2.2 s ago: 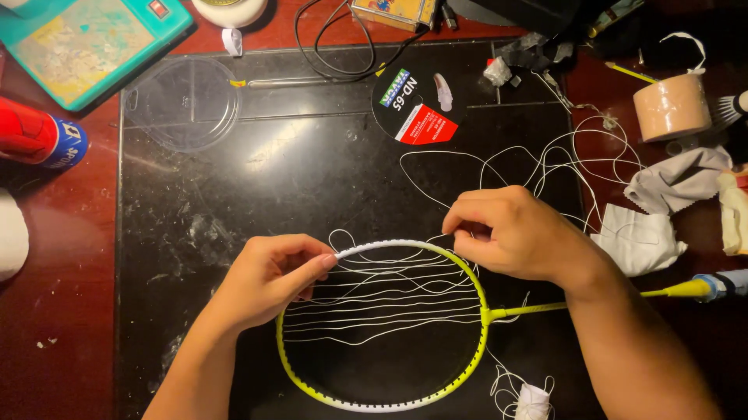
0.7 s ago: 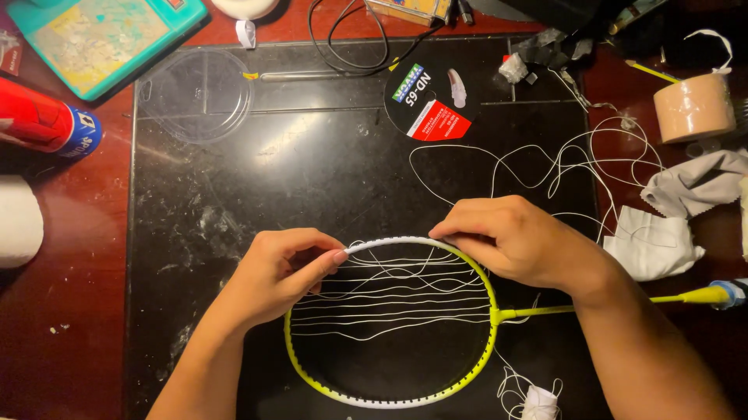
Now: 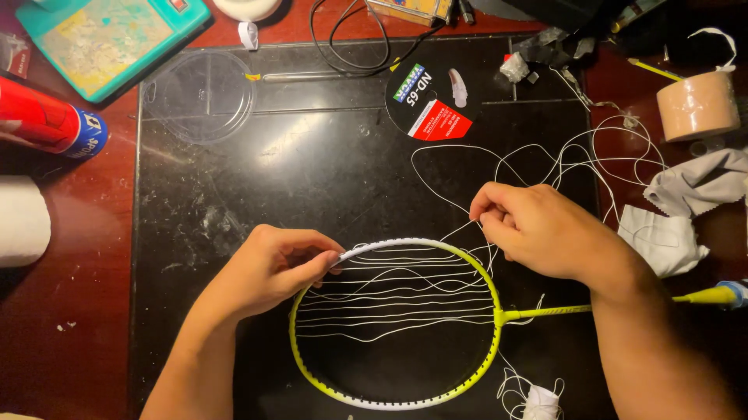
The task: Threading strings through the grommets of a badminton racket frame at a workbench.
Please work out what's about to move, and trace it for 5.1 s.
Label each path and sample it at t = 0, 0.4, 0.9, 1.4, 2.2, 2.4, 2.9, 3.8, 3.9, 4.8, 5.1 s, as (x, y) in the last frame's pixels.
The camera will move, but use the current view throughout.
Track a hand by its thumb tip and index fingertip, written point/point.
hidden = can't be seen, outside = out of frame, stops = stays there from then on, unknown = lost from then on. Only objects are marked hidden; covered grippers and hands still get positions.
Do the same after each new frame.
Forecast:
long white racket string: (462, 231) (466, 232) (458, 249) (457, 252) (456, 264) (456, 263) (454, 264) (448, 256) (447, 255) (455, 254) (446, 255)
left hand: (332, 256)/(341, 255) (333, 261)/(333, 252) (337, 233)/(329, 251) (324, 247)/(325, 235) (308, 261)/(303, 267) (306, 255)/(301, 266) (303, 254)/(297, 268) (317, 239)/(278, 266) (319, 236)/(282, 270) (313, 234)/(290, 269) (320, 236)/(303, 245)
right hand: (479, 223)/(478, 215) (486, 226)/(482, 223) (466, 266)/(453, 229) (473, 277)/(461, 252) (476, 282)/(467, 265) (474, 263)/(463, 257) (478, 255)/(474, 259) (469, 272)/(447, 249) (467, 264)/(451, 252) (472, 248)/(470, 249) (456, 261)/(441, 246)

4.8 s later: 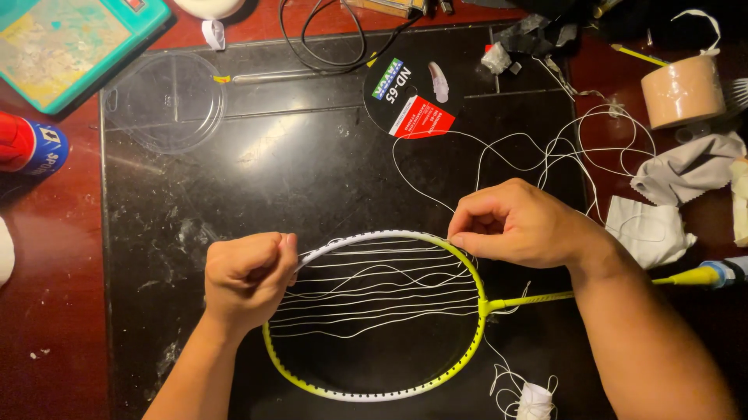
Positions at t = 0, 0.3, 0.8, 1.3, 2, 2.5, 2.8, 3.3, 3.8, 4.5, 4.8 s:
long white racket string: (442, 251) (433, 251) (436, 254) (436, 256) (431, 254) (425, 261) (425, 258) (437, 253) (440, 252) (440, 247) (437, 246)
left hand: (294, 237)/(271, 274) (301, 238)/(283, 249) (326, 246)/(319, 244) (329, 247)/(323, 249) (326, 231)/(325, 244) (334, 237)/(330, 253) (331, 236)/(329, 251) (316, 251)/(323, 250) (313, 250)/(319, 247) (294, 228)/(300, 231) (263, 216)/(270, 216)
right hand: (460, 243)/(457, 244) (443, 257)/(427, 242) (439, 236)/(428, 254) (442, 243)/(427, 251) (442, 250)/(422, 245) (438, 267)/(422, 257) (436, 265)/(418, 251) (446, 235)/(434, 236) (442, 234)/(444, 232) (452, 230)/(457, 239) (447, 231)/(439, 243)

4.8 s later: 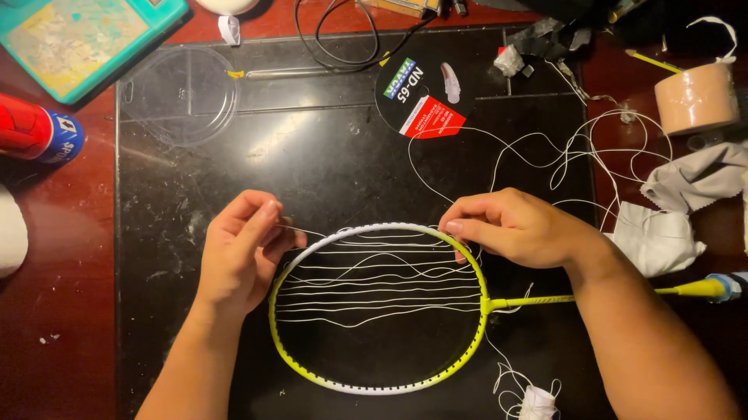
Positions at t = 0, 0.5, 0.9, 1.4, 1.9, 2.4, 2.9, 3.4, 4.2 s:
long white racket string: (442, 245) (445, 245) (455, 246) (460, 244) (462, 245) (463, 246) (461, 245) (466, 245) (471, 244)
left hand: (270, 208)/(277, 209) (300, 230)/(298, 236) (295, 230)/(292, 236) (302, 230)/(298, 216) (311, 230)/(292, 194) (310, 232)/(290, 198) (310, 232)/(299, 205) (305, 222)/(291, 199) (316, 229)/(308, 209)
right hand: (452, 230)/(444, 242) (464, 234)/(447, 237) (469, 238)/(460, 238) (471, 235)/(464, 234) (477, 235)/(475, 231) (481, 241)/(481, 238) (475, 238)/(471, 231) (476, 254)/(474, 249) (483, 250)/(484, 242)

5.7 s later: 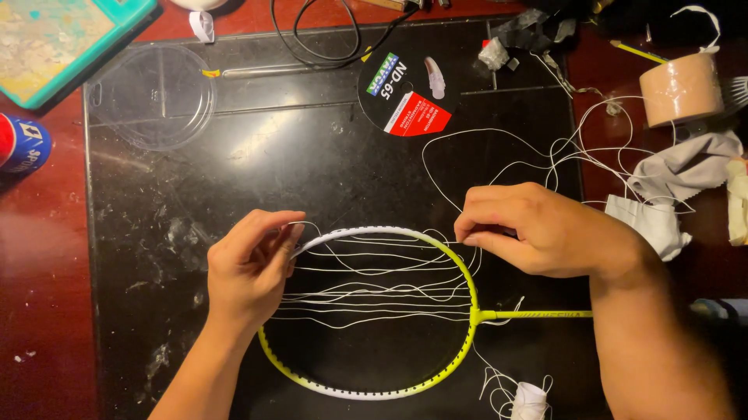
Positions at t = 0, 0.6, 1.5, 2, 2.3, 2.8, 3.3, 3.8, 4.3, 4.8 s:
yellow and white badminton racket: (477, 315) (472, 315) (472, 328) (473, 334) (470, 325) (472, 321) stops
long white racket string: (451, 244) (443, 247) (436, 261) (438, 265) (437, 256) (451, 254) (445, 256) stops
left hand: (299, 230)/(301, 219) (296, 230)/(303, 226) (332, 252)/(328, 247) (329, 267)/(321, 255) (323, 254)/(317, 243) (333, 254)/(327, 249) stops
right hand: (472, 243)/(465, 237) (461, 250)/(450, 246) (444, 268)/(451, 261) (444, 270)/(448, 264) (447, 258)/(444, 252) (466, 256)/(460, 250) (455, 262)/(454, 257) (453, 261)/(454, 260) (454, 256)/(455, 253) (457, 270)/(460, 264)

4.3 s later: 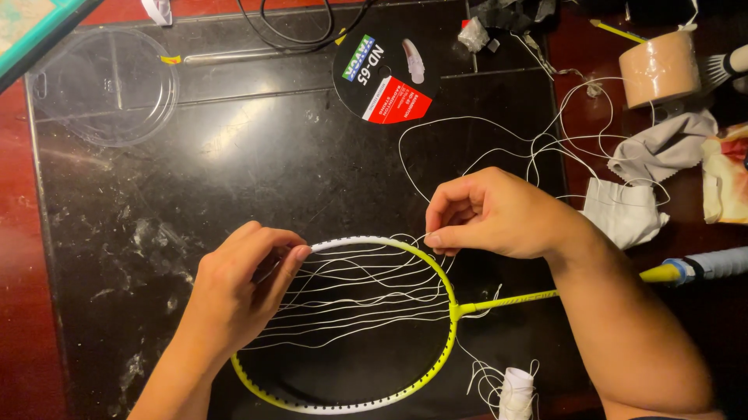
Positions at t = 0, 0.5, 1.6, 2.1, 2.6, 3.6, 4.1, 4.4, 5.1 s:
yellow and white badminton racket: (456, 309) (456, 310) (456, 312) (458, 312) (462, 308) (463, 323) (464, 320) (467, 313) (471, 306)
long white racket string: (423, 241) (425, 247) (429, 249) (428, 246) (436, 246) (431, 260) (430, 258) (435, 251) (451, 237)
left hand: (303, 251)/(297, 243) (304, 252)/(297, 245) (305, 255)/(296, 247) (306, 254)/(299, 247) (309, 253)/(302, 243) (304, 267)/(302, 259) (305, 275)/(293, 252) (305, 249)/(297, 232) (309, 244)/(313, 233)
right hand: (432, 241)/(434, 238) (436, 256)/(439, 249) (440, 256)/(443, 247) (436, 252)/(438, 244) (446, 254)/(450, 249) (448, 274)/(432, 264) (445, 273)/(433, 263) (448, 262)/(437, 253) (463, 242)/(458, 237)

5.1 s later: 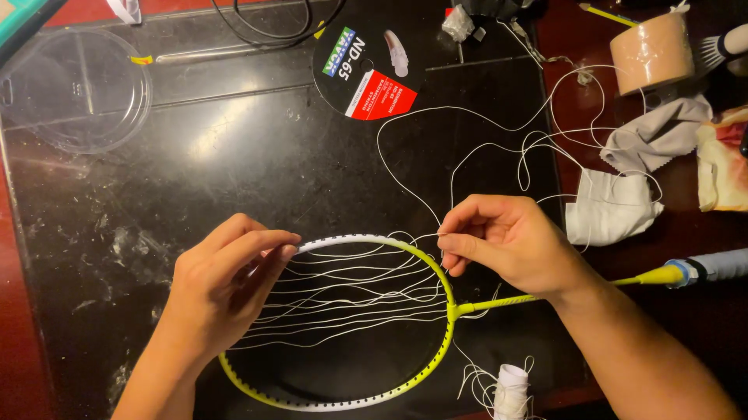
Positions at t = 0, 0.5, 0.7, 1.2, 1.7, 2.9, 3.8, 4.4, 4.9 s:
long white racket string: (436, 237) (436, 241) (435, 240) (433, 242) (434, 245) (436, 252) stops
right hand: (448, 242)/(444, 237) (445, 246)/(444, 240) (444, 245)/(445, 240) (441, 248)/(440, 242) (442, 250)/(444, 246) (444, 265)/(443, 254) stops

